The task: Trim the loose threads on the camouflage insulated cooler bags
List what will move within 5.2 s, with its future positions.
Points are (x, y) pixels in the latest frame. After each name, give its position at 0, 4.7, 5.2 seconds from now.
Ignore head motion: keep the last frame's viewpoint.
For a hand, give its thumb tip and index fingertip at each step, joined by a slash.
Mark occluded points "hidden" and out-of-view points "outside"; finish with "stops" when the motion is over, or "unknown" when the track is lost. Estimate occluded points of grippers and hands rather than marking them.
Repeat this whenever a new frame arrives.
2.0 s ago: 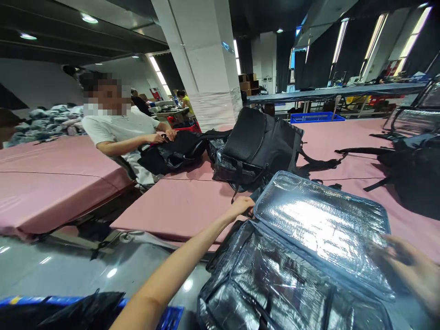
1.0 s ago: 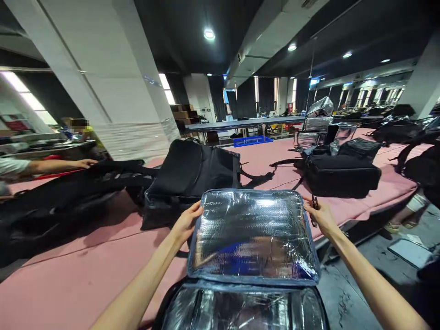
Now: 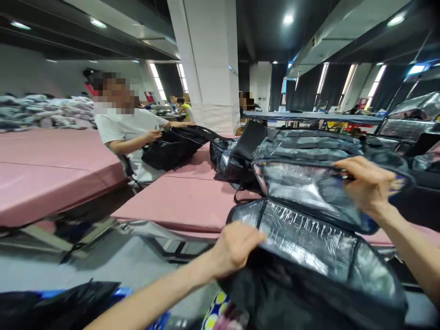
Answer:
camouflage cooler bag with silver lining: (320, 234) hidden (325, 203)

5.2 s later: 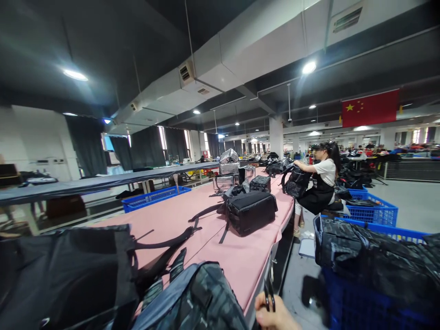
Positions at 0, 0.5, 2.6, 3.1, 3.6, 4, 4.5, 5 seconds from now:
camouflage cooler bag with silver lining: (192, 303) outside outside outside outside outside outside outside
small black thread snips: (269, 295) outside hidden (257, 329) outside (245, 296) (235, 253) (233, 260)
right hand: (258, 317)/(256, 311) outside unknown

